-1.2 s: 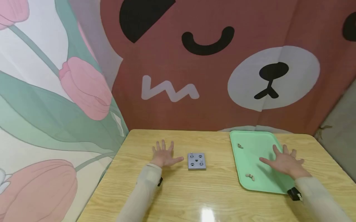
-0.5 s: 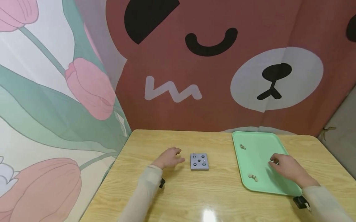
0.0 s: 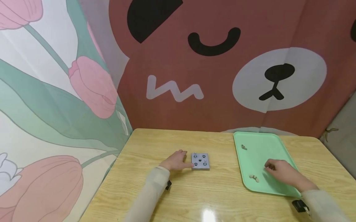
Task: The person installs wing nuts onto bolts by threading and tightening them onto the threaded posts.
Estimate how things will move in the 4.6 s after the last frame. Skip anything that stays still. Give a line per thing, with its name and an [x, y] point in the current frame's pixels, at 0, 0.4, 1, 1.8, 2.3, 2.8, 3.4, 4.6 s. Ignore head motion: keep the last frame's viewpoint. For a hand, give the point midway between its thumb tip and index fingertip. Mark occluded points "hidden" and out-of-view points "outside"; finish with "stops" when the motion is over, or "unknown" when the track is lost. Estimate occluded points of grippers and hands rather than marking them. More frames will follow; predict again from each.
gray square plate with bolts: [200, 161] [200, 161] [201, 161] [203, 164] [204, 166] [205, 168] [207, 168] [209, 169]
metal wing nut: [254, 178] [254, 178] [253, 178] [251, 170] [245, 170] [236, 167] [226, 166] [214, 169]
left hand: [192, 159] [199, 161] [199, 162] [201, 166] [202, 168] [203, 169] [204, 170] [207, 170]
right hand: [266, 169] [258, 174] [252, 181] [249, 172] [243, 170] [237, 169] [227, 168] [215, 170]

